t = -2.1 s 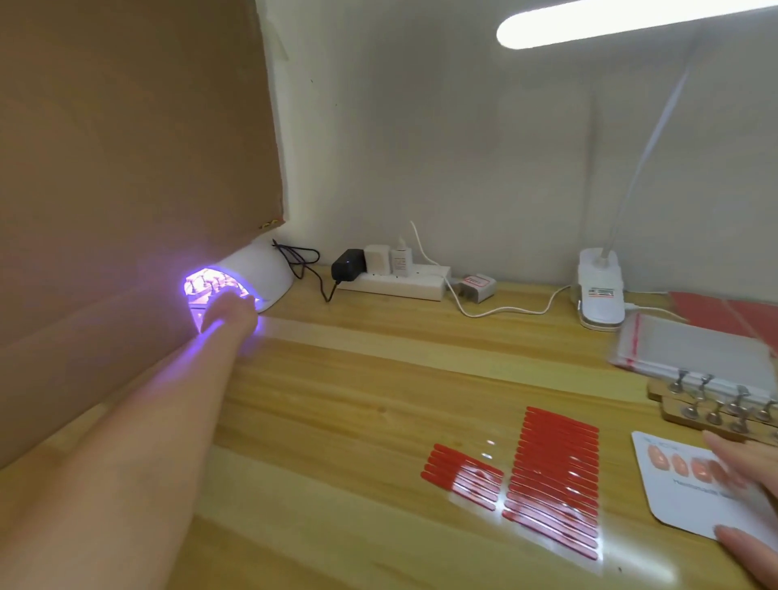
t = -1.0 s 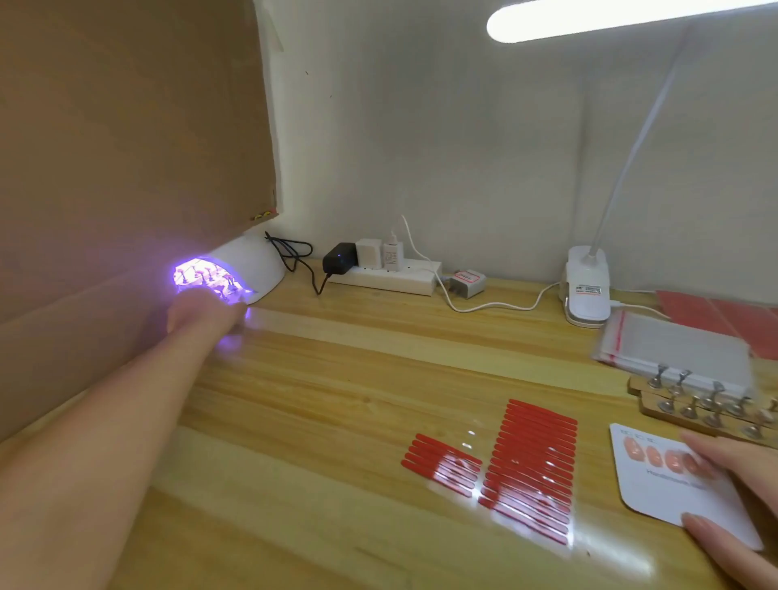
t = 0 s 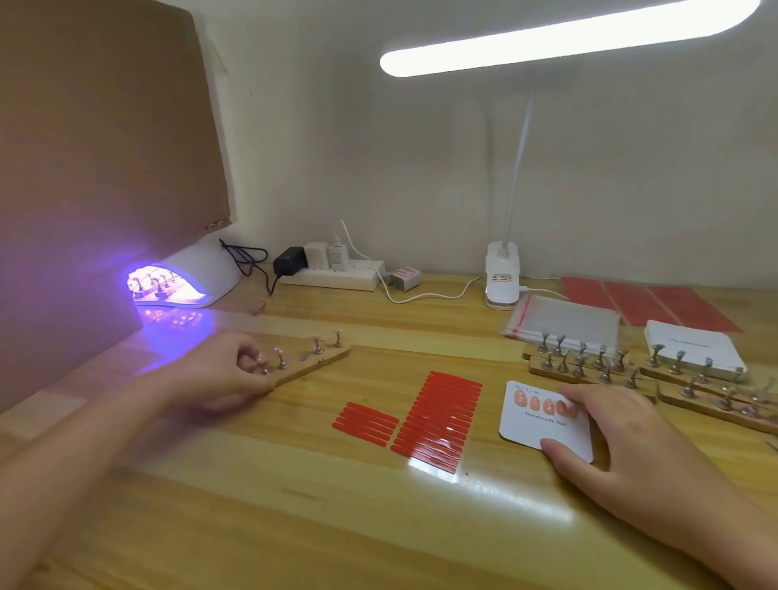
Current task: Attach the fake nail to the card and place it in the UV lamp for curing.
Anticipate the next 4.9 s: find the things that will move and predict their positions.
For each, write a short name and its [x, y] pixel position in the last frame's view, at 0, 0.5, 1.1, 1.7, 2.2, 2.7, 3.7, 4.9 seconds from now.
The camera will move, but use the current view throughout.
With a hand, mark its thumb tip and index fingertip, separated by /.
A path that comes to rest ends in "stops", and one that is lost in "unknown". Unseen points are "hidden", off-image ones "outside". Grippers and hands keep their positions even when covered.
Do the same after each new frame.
clear sheet of red adhesive strips: [421, 422] [421, 422] [421, 422] [421, 422] [421, 422] [421, 422] [421, 422] [448, 433]
oval wooden nail stand: [301, 364] [348, 355] [348, 355] [348, 355] [348, 355] [348, 355] [357, 351] [453, 347]
metal nail holder with pink fake nail: [258, 308] [278, 295] [301, 281] [358, 281] [353, 285] [341, 299] [347, 342] [450, 335]
left hand: [273, 381]/[260, 374] [274, 308]/[257, 313] [301, 291]/[299, 287] [356, 283]/[355, 264] [355, 293]/[351, 265] [344, 302]/[343, 298] [358, 359]/[348, 314] [469, 493]/[462, 391]
right hand: [540, 442]/[545, 377] [541, 443]/[541, 378] [539, 440]/[541, 378] [538, 437]/[543, 378] [540, 438]/[543, 379] [541, 438]/[543, 383] [547, 444]/[550, 389] [555, 431]/[561, 378]

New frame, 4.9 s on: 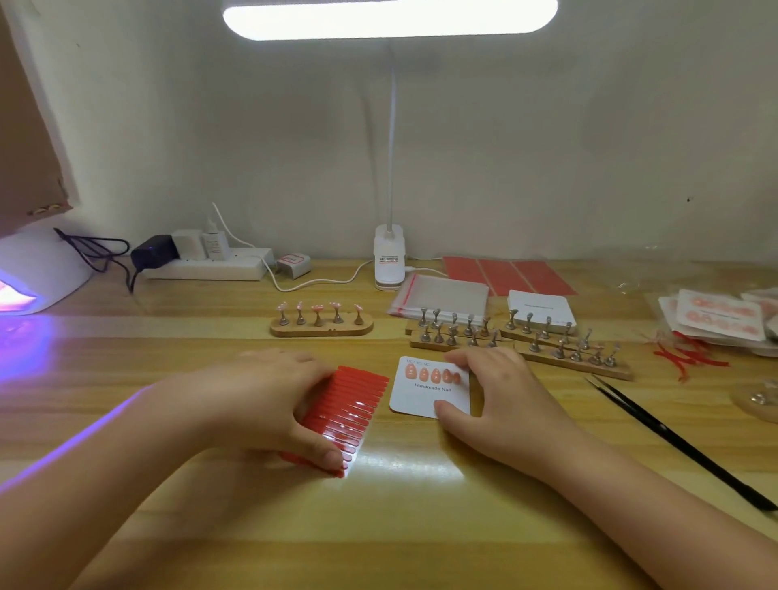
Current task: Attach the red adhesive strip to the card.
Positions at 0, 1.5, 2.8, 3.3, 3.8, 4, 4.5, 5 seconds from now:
white nail display card: [430, 387] [407, 397] stops
clear sheet of red adhesive strips: [336, 416] [390, 375] [417, 358] [417, 359] [420, 359] [422, 358] [436, 346] [440, 335]
single red adhesive strip: hidden hidden hidden hidden hidden hidden [408, 409] [379, 330]
left hand: [345, 471]/[347, 372] [403, 344]/[395, 373] [398, 376]/[406, 342] [396, 378]/[406, 343] [400, 376]/[406, 322] [406, 376]/[407, 341] [409, 394]/[402, 385] [368, 310]/[366, 285]
right hand: [429, 397]/[435, 348] [375, 410]/[380, 375] [415, 385]/[410, 378] [418, 382]/[411, 374] [422, 376]/[413, 370] [423, 376]/[414, 368] [434, 364]/[422, 367] [439, 345]/[412, 356]

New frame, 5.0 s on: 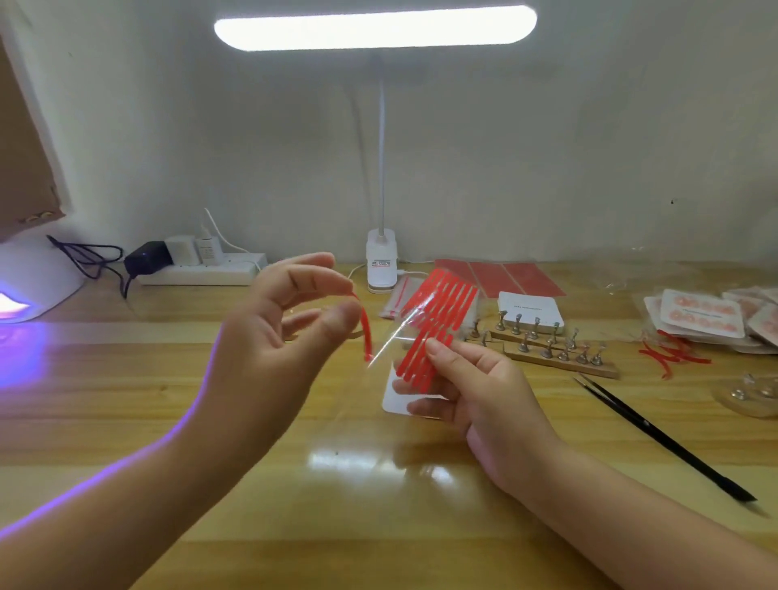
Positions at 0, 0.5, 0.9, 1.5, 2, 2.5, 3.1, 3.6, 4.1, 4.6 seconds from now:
white nail display card: [401, 392] [401, 392] [411, 389] [419, 386] [419, 380] [432, 280] [432, 266] [427, 269] [429, 264] [437, 259]
clear sheet of red adhesive strips: [425, 335] [289, 351] [271, 343] [158, 399] stops
single red adhesive strip: [366, 331] [239, 165] [236, 164] [301, 224] [339, 259] [376, 257] [368, 249] [400, 272] stops
left hand: [355, 311]/[353, 287] [230, 181]/[209, 153] [270, 226]/[214, 140] [175, 332]/[107, 282] [328, 264]/[330, 231] [370, 251]/[356, 235] [367, 240]/[345, 216] [416, 272]/[381, 244] stops
right hand: [427, 345]/[402, 356] [324, 368]/[300, 381] [321, 346]/[289, 364] [394, 412]/[442, 365] [400, 412]/[444, 352] [444, 301]/[448, 292] [452, 276]/[441, 288] [438, 276]/[418, 287] [439, 279]/[422, 285] [443, 274]/[430, 280]

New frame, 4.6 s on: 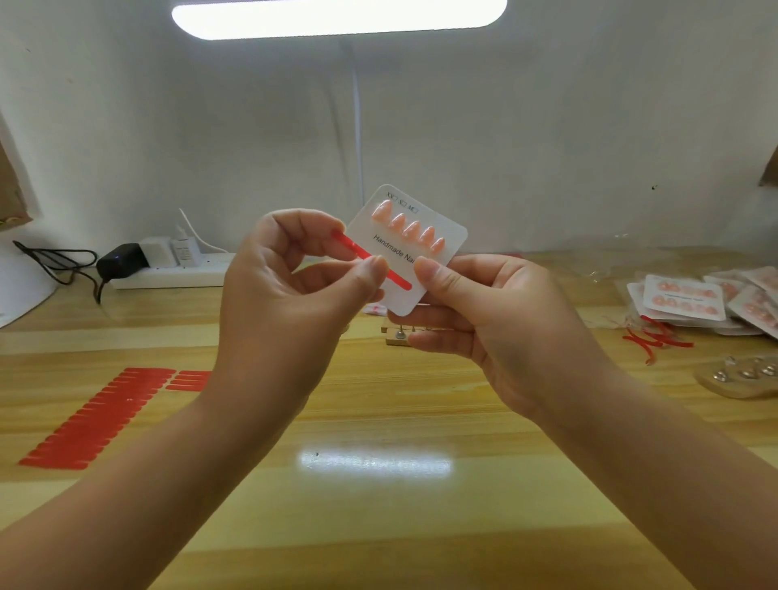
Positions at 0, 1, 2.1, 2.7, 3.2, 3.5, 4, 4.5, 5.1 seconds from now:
white nail display card: [404, 249] [409, 250] [400, 242] [400, 226] [393, 243] [398, 253] [388, 256] [380, 261] [376, 260]
single red adhesive strip: [374, 262] [380, 270] [376, 267] [375, 259] [372, 270] [380, 276] [387, 280] [381, 284] [384, 295]
left hand: [392, 265]/[347, 234] [376, 263]/[362, 245] [349, 233]/[346, 241] [346, 233]/[341, 228] [352, 238]/[345, 249] [326, 237]/[320, 233] [355, 276]/[374, 289] [340, 266]/[353, 273] [397, 298]/[392, 305]
right hand: [417, 266]/[405, 273] [400, 300]/[405, 276] [401, 293]/[407, 269] [400, 288]/[410, 266] [394, 291]/[394, 270] [410, 300]/[411, 279] [416, 294]/[419, 263] [414, 299]/[402, 302] [397, 314]/[386, 312]

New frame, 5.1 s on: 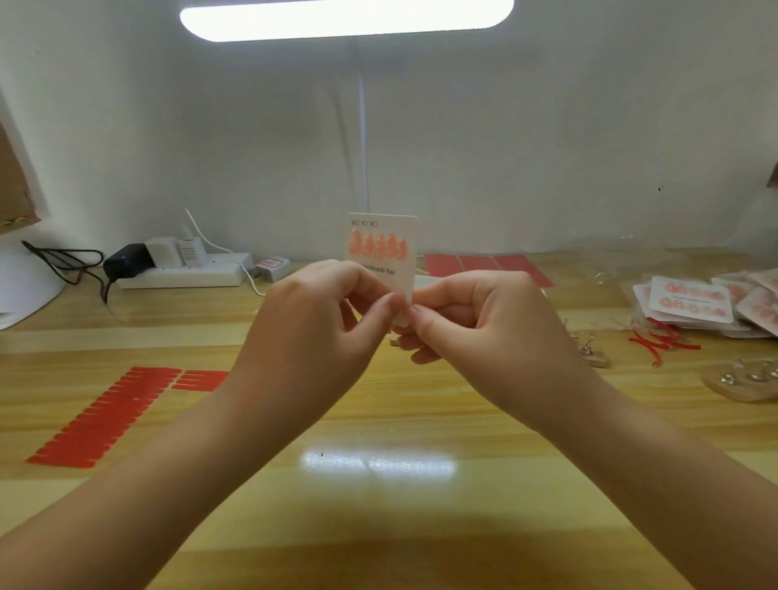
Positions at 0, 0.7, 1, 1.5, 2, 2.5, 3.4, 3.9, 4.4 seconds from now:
white nail display card: [382, 262] [382, 279] [387, 271] [387, 279] [388, 281] [389, 279] [389, 302] [391, 288] [386, 304]
single red adhesive strip: [390, 296] [394, 310] [401, 304] [401, 312] [401, 312] [400, 309] hidden hidden hidden
left hand: [403, 299]/[397, 306] [378, 295]/[382, 323] [399, 305]/[400, 299] [393, 307]/[389, 304] [394, 308]/[393, 305] [393, 306]/[398, 296] [388, 326]/[385, 318] [399, 325]/[404, 310] [397, 320]/[387, 321]
right hand: [402, 315]/[391, 313] [399, 322]/[387, 326] [403, 317]/[394, 322] [411, 323]/[399, 331] [411, 323]/[396, 330] [411, 317]/[398, 327] [403, 337]/[390, 347] [414, 327]/[401, 335] [402, 339]/[392, 345]

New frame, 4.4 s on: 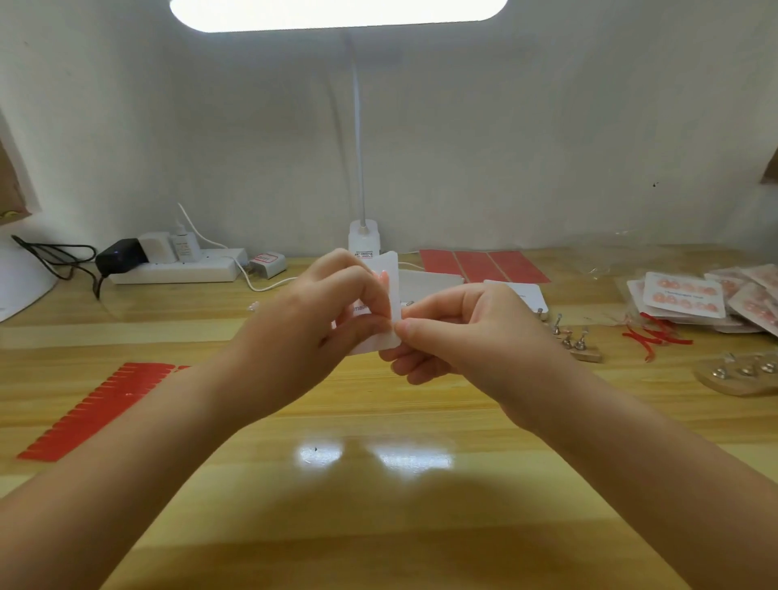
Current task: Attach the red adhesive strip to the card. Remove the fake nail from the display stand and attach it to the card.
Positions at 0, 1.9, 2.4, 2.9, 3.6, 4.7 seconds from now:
white nail display card: [379, 298] hidden hidden [382, 370] [383, 380] [387, 389]
single red adhesive strip: hidden [592, 281] [606, 314] [619, 346] [619, 346] [616, 340]
left hand: [391, 314]/[381, 315] [585, 257]/[579, 249] [640, 275]/[651, 284] [418, 291]/[426, 282] [261, 333]/[236, 285] [262, 334]/[242, 295]
right hand: [396, 333]/[386, 339] [411, 389]/[411, 403] unknown

